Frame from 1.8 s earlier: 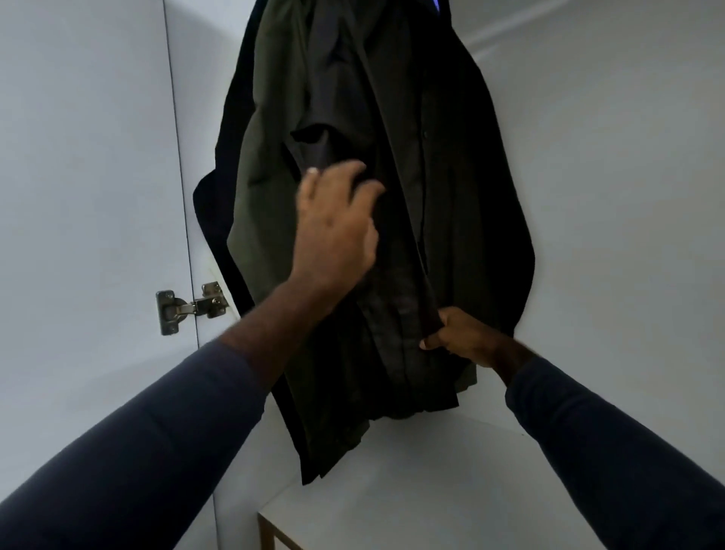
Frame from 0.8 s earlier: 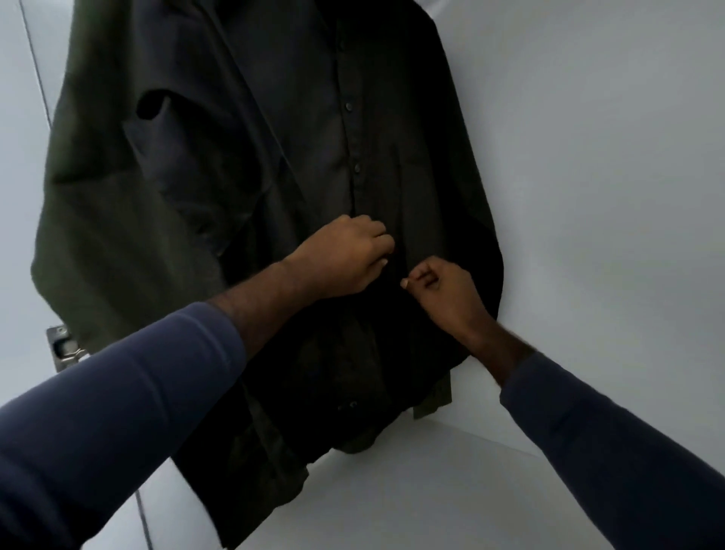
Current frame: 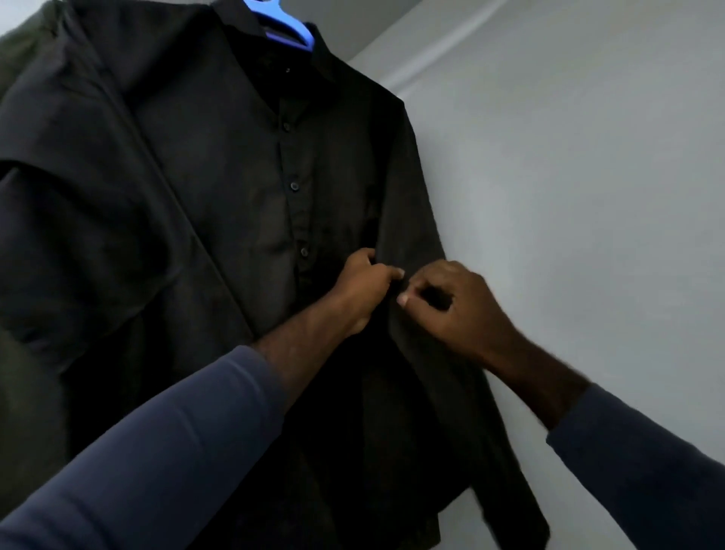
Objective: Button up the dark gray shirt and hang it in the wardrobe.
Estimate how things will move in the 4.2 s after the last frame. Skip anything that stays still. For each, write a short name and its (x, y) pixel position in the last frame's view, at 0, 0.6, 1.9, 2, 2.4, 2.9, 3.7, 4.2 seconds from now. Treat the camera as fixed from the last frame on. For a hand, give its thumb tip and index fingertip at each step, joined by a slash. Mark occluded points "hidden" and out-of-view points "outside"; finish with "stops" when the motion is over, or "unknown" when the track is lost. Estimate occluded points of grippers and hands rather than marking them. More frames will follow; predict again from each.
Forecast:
dark gray button-up shirt: (278, 284) (274, 278) (234, 339) (231, 347) (234, 359) (245, 396) outside hidden
left hand: (405, 268)/(397, 261) (390, 252)/(378, 216) outside/(149, 539) outside outside outside unknown
right hand: (403, 294)/(408, 292) (462, 175)/(459, 182) (304, 488)/(325, 445) (308, 495)/(328, 453) (330, 497)/(351, 470) outside outside unknown

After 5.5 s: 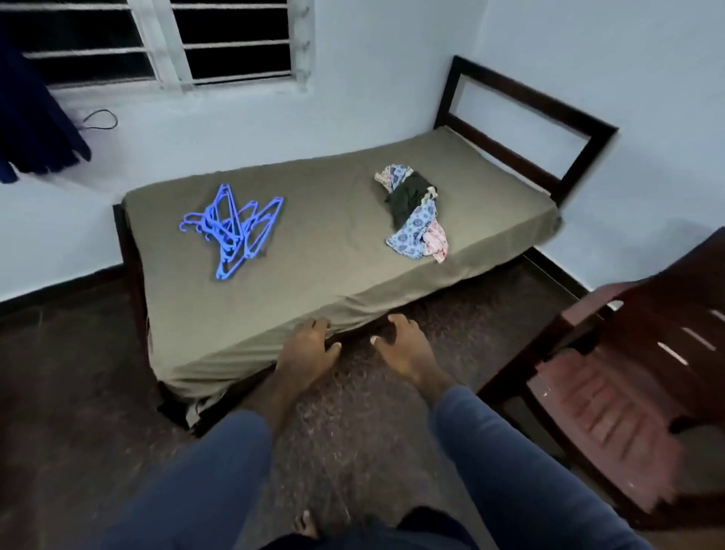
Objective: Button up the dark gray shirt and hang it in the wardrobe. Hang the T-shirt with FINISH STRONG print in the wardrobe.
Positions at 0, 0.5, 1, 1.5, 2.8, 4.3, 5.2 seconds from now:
green FINISH STRONG T-shirt: (408, 196) (408, 196) (408, 196) (408, 196) (412, 151) (346, 142) (334, 149)
left hand: (337, 344)/(326, 326) (380, 250)/(372, 240) (403, 208)/(396, 203) (398, 185)/(392, 180) (400, 168)/(389, 164) (330, 136)/(331, 129) (324, 115)/(325, 106)
right hand: (373, 339)/(391, 321) (403, 246)/(414, 240) (412, 208)/(420, 208) (405, 180)/(412, 184) (405, 149)/(402, 145) (334, 100)/(333, 99) (336, 110)/(335, 110)

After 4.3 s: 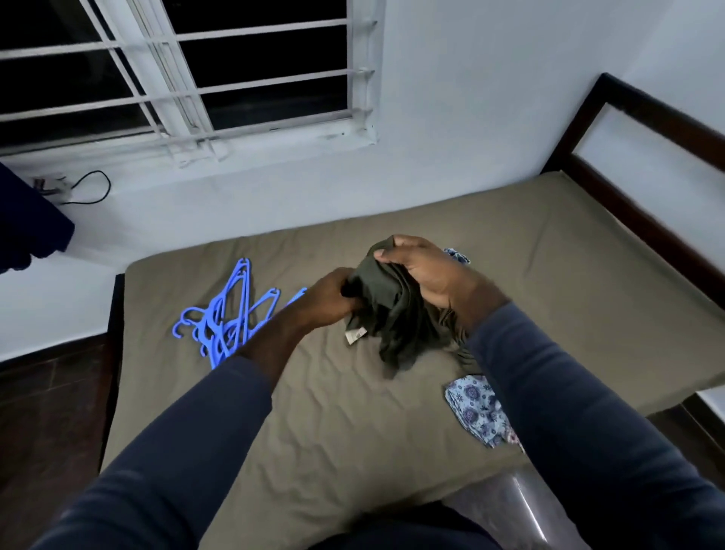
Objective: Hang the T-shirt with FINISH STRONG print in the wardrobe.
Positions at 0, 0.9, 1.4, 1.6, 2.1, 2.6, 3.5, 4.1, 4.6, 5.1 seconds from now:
green FINISH STRONG T-shirt: (394, 308) (369, 324) (362, 293) (361, 285) (355, 310) (386, 304) (424, 267) (385, 373) (434, 417) outside
left hand: (364, 304)/(370, 287) (355, 278)/(360, 259) (270, 250)/(288, 250) (296, 216)/(308, 224) (327, 212)/(355, 197) (324, 298)/(338, 280) (343, 195)/(354, 207) (297, 186)/(298, 191) (298, 287)/(284, 288) (250, 473)/(235, 436)
right hand: (376, 258)/(375, 258) (380, 270)/(377, 265) (455, 195)/(447, 206) (465, 206)/(465, 207) (384, 284)/(384, 281) (423, 220)/(402, 207) (527, 118)/(531, 117) (472, 288)/(482, 290) (579, 301)/(563, 300) (567, 381)/(571, 384)

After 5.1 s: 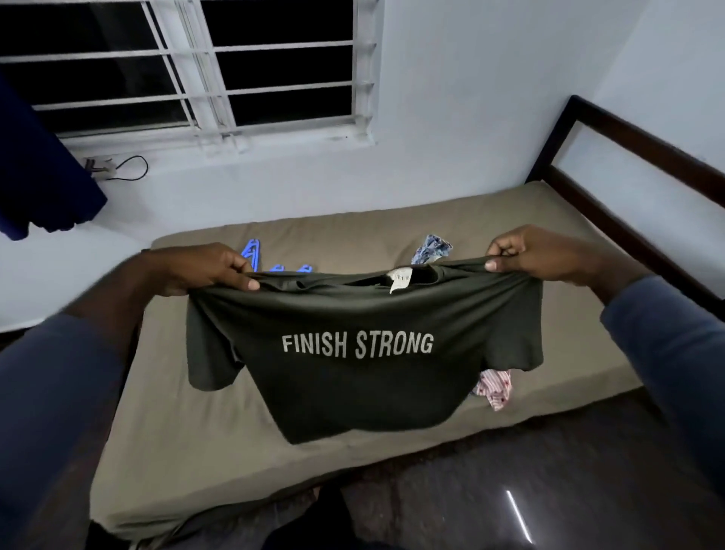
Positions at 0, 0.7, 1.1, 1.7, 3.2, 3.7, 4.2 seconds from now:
green FINISH STRONG T-shirt: (362, 352) (342, 347) (344, 360) (344, 360) (344, 360) (345, 355) (349, 346)
blue plastic hanger: (267, 315) (267, 315) (267, 315) (267, 315) (345, 296) (355, 306) (355, 306)
left hand: (260, 291)/(249, 294) (311, 293)/(300, 290) (321, 346)/(312, 330) (297, 332)/(290, 320) (321, 347)/(325, 346) (297, 360)/(285, 353) (282, 326)/(281, 324)
right hand: (486, 269)/(490, 274) (385, 283)/(395, 284) (360, 335)/(375, 324) (329, 336)/(335, 321) (366, 333)/(363, 334) (391, 370)/(405, 366) (400, 329)/(403, 330)

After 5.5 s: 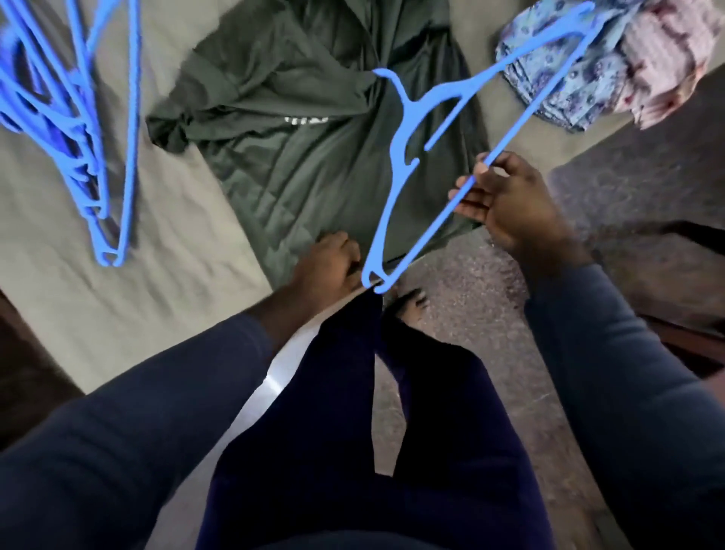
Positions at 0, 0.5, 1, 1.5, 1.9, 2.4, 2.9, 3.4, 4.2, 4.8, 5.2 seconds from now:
green FINISH STRONG T-shirt: (328, 130) (350, 156) (342, 143) (367, 149) (369, 155) (362, 152) (357, 169) (350, 167) (352, 149) (366, 140) (381, 139)
blue plastic hanger: (464, 142) (559, 328) (481, 241) (388, 377) (353, 389) (408, 336) (395, 274) (389, 229) (433, 226) (487, 204) (455, 206)
left hand: (364, 273)/(350, 268) (343, 265)/(342, 265) (325, 239)/(327, 235) (333, 211)/(331, 207) (342, 219)/(343, 213) (308, 252)/(300, 224) (303, 268)/(299, 253) (288, 277)/(287, 263) (428, 226)/(422, 205) (468, 205)/(450, 188) (456, 195)/(453, 172)
right hand: (474, 169)/(479, 166) (499, 267)/(508, 267) (489, 206)/(500, 207) (403, 355)/(403, 352) (380, 346)/(372, 344) (432, 313)/(432, 312) (412, 266)/(418, 271) (380, 225)/(374, 231) (510, 210)/(526, 180) (510, 181)/(511, 175) (508, 237)/(517, 241)

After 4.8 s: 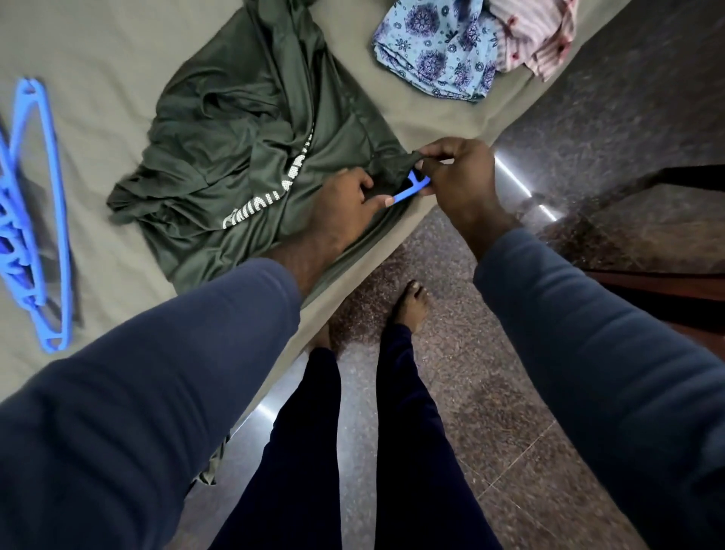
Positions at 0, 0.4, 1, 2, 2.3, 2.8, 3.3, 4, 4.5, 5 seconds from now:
green FINISH STRONG T-shirt: (266, 164) (275, 157) (267, 161) (255, 175) (245, 170) (243, 177) (250, 175) (239, 176) (231, 186) (252, 190)
blue plastic hanger: (399, 193) (370, 204) (327, 222) hidden hidden (243, 129) (249, 131) (242, 120) (212, 111) (202, 60)
left hand: (390, 201)/(370, 190) (375, 195)/(364, 173) (303, 226)/(284, 216) (256, 256)/(235, 249) (234, 242)/(218, 229) (220, 323)/(213, 330) (208, 151)/(198, 144) (118, 176)/(101, 172) (195, 290)/(195, 313) (185, 307)/(177, 322)
right hand: (424, 166)/(418, 159) (439, 222)/(444, 223) (332, 215)/(328, 183) (328, 205)/(329, 191) (325, 169)/(319, 167) (348, 228)/(351, 237) (237, 112)/(250, 113) (248, 110)/(223, 112) (196, 113)/(200, 117) (185, 59)/(188, 63)

